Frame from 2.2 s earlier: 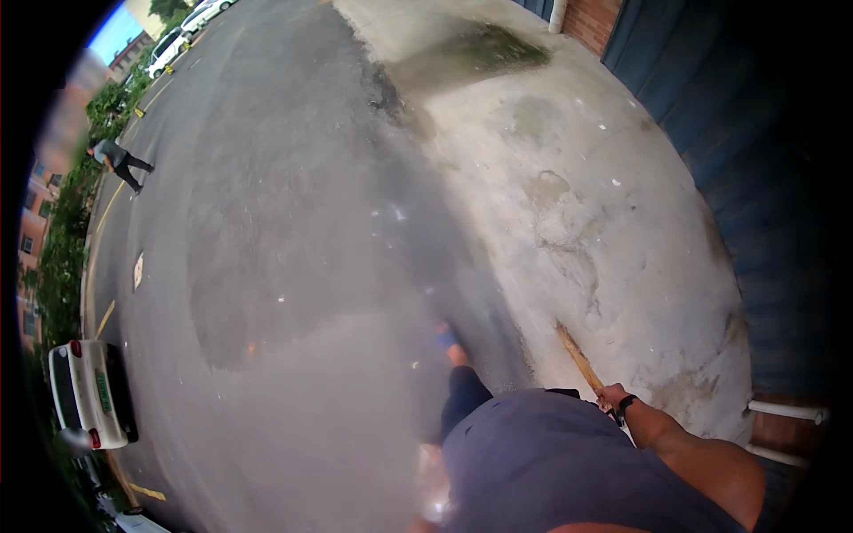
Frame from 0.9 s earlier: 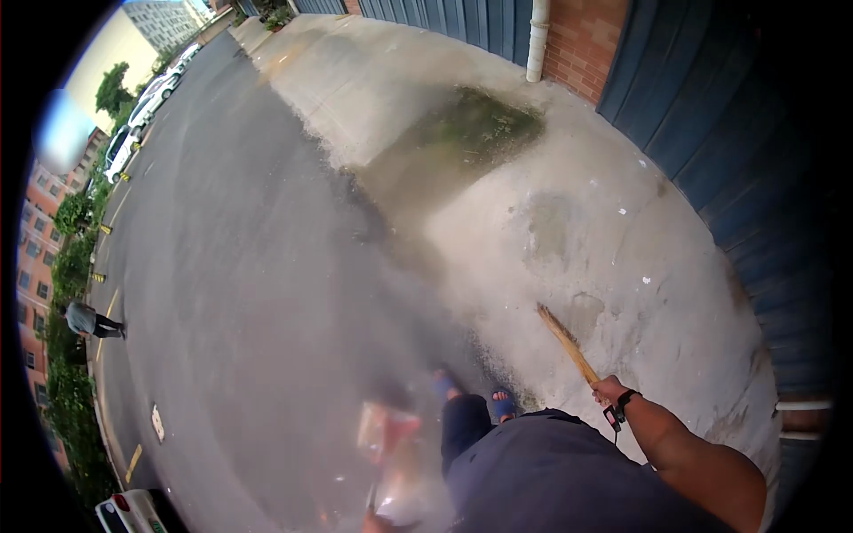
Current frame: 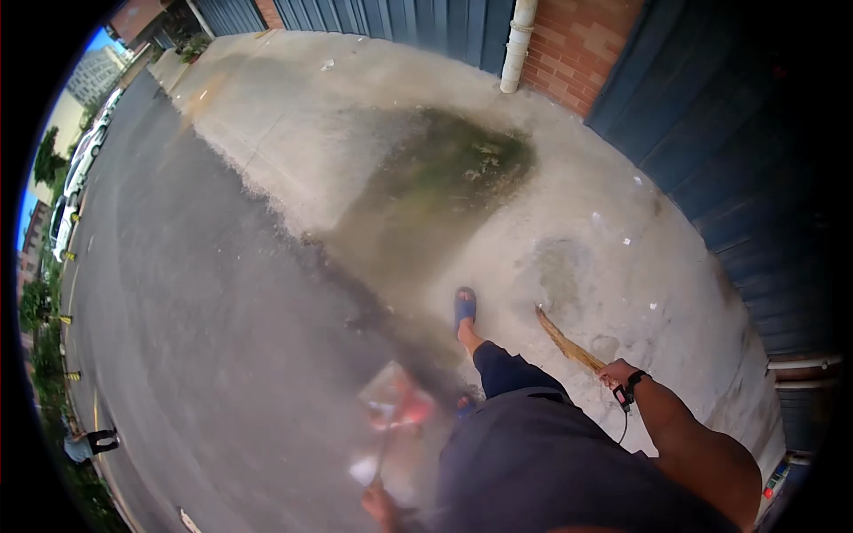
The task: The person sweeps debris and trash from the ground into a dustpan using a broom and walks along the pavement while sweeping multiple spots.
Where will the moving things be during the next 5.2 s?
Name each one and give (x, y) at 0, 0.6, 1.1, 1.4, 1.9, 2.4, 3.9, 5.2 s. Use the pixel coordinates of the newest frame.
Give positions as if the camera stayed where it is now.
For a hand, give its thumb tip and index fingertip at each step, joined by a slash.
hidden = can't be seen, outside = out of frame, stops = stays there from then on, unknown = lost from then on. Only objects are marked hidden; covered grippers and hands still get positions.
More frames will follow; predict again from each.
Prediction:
straw hand broom: (570, 348) (460, 168) (350, 166) (366, 150) (395, 127) (442, 94) (490, 91) (484, 90)
red long-handled dustpan: (397, 401) (338, 262) (327, 198) (316, 178) (316, 158) (335, 135) (408, 85) (395, 83)
left hand: (375, 479)/(382, 485) (306, 339)/(305, 348) (280, 252)/(280, 257) (275, 217)/(274, 222) (274, 193)/(273, 196) (286, 165)/(285, 169) (355, 86)/(355, 88) (351, 92)/(351, 93)
right hand: (598, 374)/(602, 377) (503, 174)/(505, 177) (366, 169)/(368, 173) (389, 149)/(392, 153) (418, 126)/(423, 130) (460, 103)/(462, 105) (487, 103)/(489, 104) (478, 107)/(486, 104)

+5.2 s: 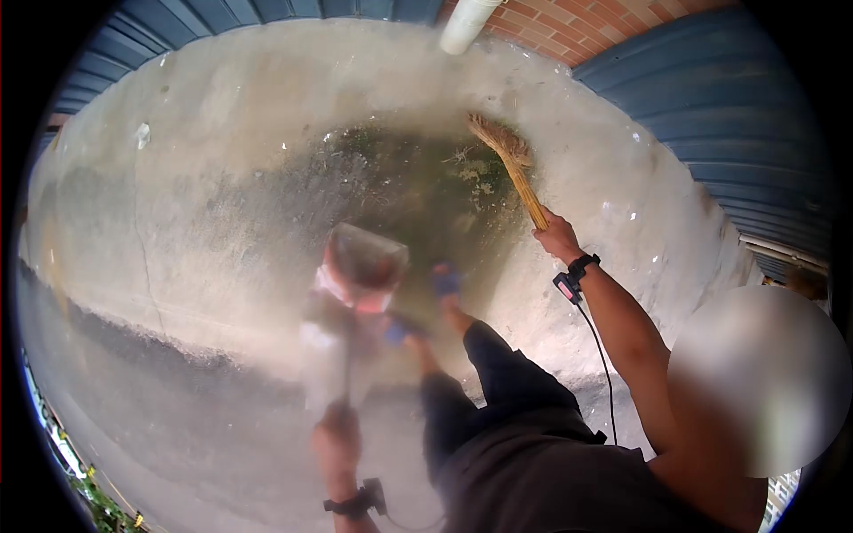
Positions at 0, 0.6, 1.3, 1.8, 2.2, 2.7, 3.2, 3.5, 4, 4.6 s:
straw hand broom: (514, 168) (424, 216) (399, 264) (344, 176) (354, 274) (350, 261) (339, 181) (366, 297) (347, 253) (363, 298)
red long-handled dustpan: (361, 270) (354, 275) (328, 302) (303, 319) (297, 321) (299, 319) (300, 321) (299, 323) (308, 322) (287, 347)
left hand: (352, 411)/(344, 402) (349, 411)/(344, 402) (336, 429)/(328, 423) (328, 436)/(325, 430) (327, 435)/(321, 433) (327, 435)/(320, 429) (326, 435)/(320, 430) (326, 434)/(319, 430) (327, 435)/(320, 429) (322, 440)/(318, 440)
right hand: (531, 237)/(532, 211) (491, 291)/(488, 260) (476, 308)/(463, 279) (401, 214)/(392, 194) (438, 299)/(420, 271) (421, 285)/(405, 263) (407, 231)/(392, 200) (435, 320)/(416, 295) (418, 293)/(403, 260) (444, 334)/(429, 305)

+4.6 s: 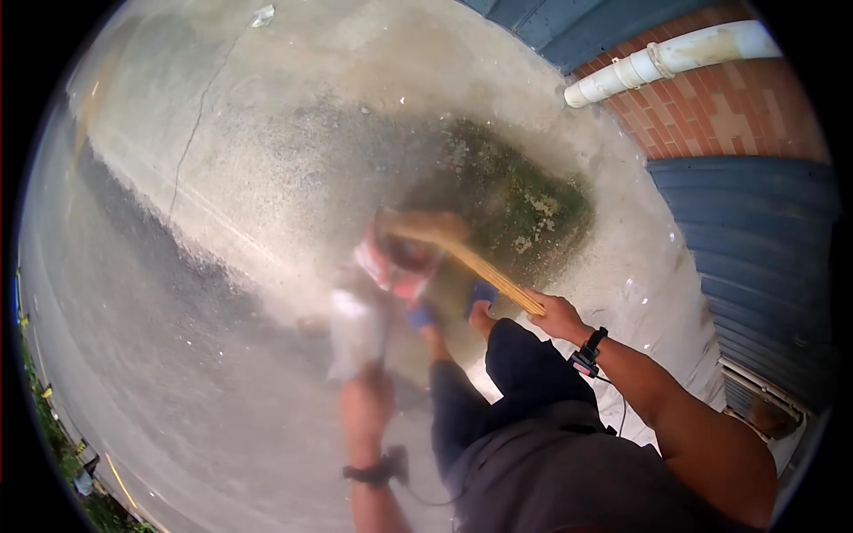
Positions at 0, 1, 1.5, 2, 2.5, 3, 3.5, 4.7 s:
straw hand broom: (467, 255) (640, 228) (682, 189) (633, 179) (597, 139) (555, 105) (424, 22) outside
red long-handled dustpan: (399, 259) (519, 214) (615, 146) (624, 129) (590, 83) (405, 9) (176, 25) outside
left hand: (386, 375)/(378, 373) (452, 345)/(442, 336) (591, 189)/(581, 180) (610, 164)/(602, 157) (579, 140)/(567, 137) (321, 82)/(316, 88) (118, 113)/(116, 123) unknown
right hand: (532, 313)/(525, 284) (640, 284)/(638, 278) (674, 218)/(675, 221) (657, 243)/(654, 228) (632, 216)/(625, 203) (586, 165)/(588, 173) (457, 52)/(458, 59) outside

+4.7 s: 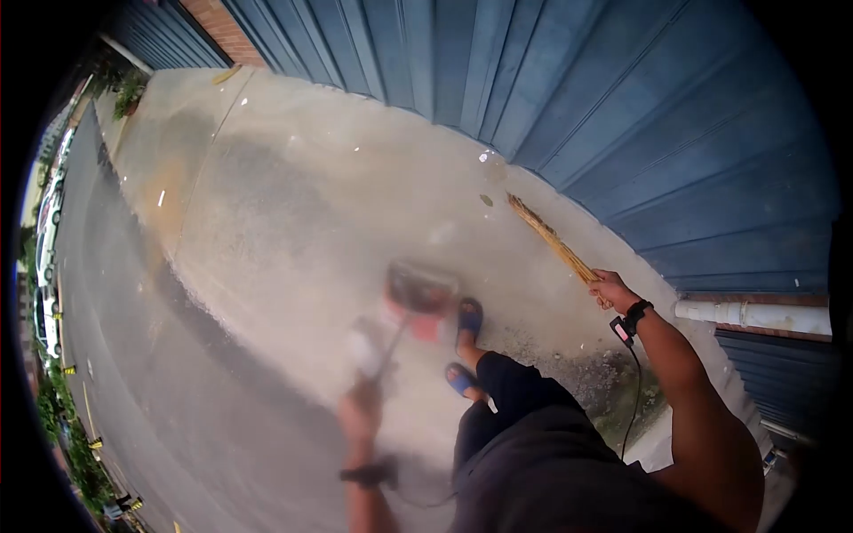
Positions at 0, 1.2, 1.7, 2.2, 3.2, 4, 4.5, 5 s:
straw hand broom: (553, 243) (399, 269) (439, 253) (401, 284) (406, 275) (396, 250) (355, 238) (231, 162)
red long-handled dustpan: (420, 300) (347, 234) (337, 239) (340, 244) (326, 247) (266, 277) (208, 318) (164, 297)
left hand: (379, 386)/(370, 381) (314, 318)/(313, 315) (299, 323)/(298, 318) (303, 325)/(302, 319) (281, 332)/(281, 322) (247, 360)/(248, 359) (213, 386)/(215, 388) (153, 353)/(160, 361)
right hand: (589, 280)/(586, 278) (429, 314)/(429, 299) (455, 306)/(461, 291) (432, 339)/(438, 318) (417, 324)/(424, 309) (421, 301)/(423, 296) (379, 268)/(382, 268) (248, 170)/(250, 169)

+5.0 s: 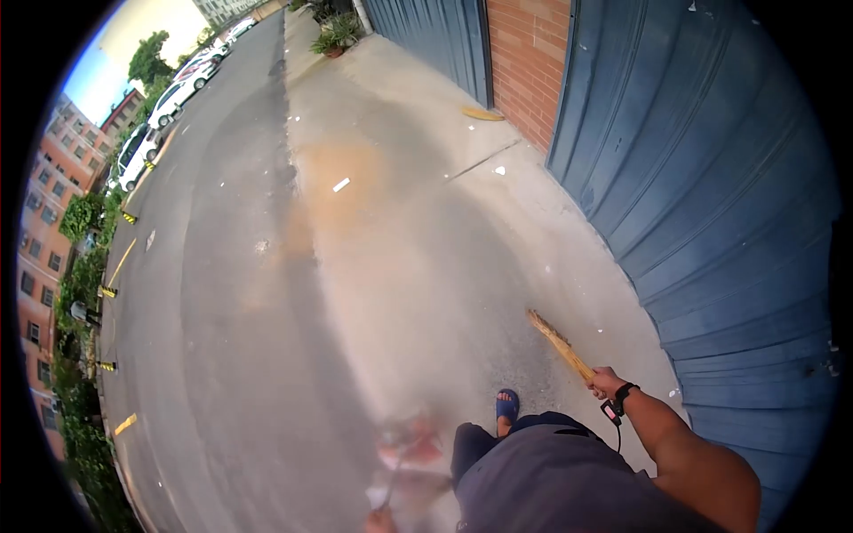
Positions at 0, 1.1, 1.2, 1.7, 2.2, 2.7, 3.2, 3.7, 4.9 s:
straw hand broom: (562, 346) (534, 201) (529, 180) (505, 122) (455, 137) (462, 138) (430, 133) (373, 112) (321, 142)
red long-handled dustpan: (411, 441) (406, 173) (410, 157) (427, 115) (428, 110) (409, 103) (381, 108) (331, 132) (301, 143)
left hand: (387, 509)/(385, 511) (354, 205)/(351, 207) (361, 183)/(358, 185) (392, 130)/(389, 132) (395, 116)/(393, 117) (387, 113)/(384, 116) (361, 122)/(359, 126) (314, 148)/(313, 153) (283, 157)/(282, 161)
right hand: (587, 385)/(587, 383) (548, 227)/(548, 229) (538, 206)/(538, 208) (517, 135)/(517, 137) (470, 145)/(473, 148) (459, 151)/(463, 151) (433, 139)/(437, 140) (386, 112)/(387, 112) (335, 132)/(334, 136)

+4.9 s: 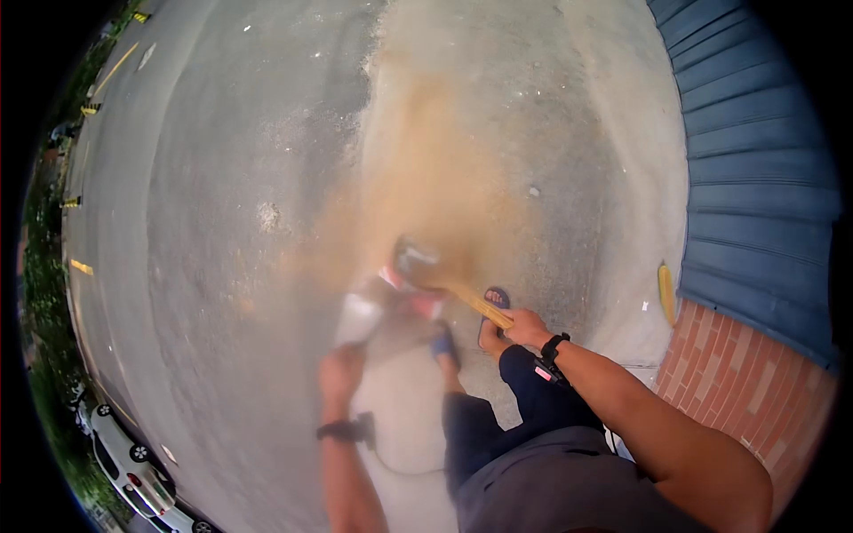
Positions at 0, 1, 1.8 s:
straw hand broom: (462, 292) (606, 376) (674, 338)
red long-handled dustpan: (416, 274) (555, 277) (714, 236)
white rectangular paper strip: (420, 255) (492, 221) (625, 185)
left hand: (361, 352)/(354, 348) (445, 348)/(444, 336) (672, 208)/(669, 210)
right hand: (508, 329)/(499, 316) (589, 426)/(594, 410) (663, 397)/(671, 380)

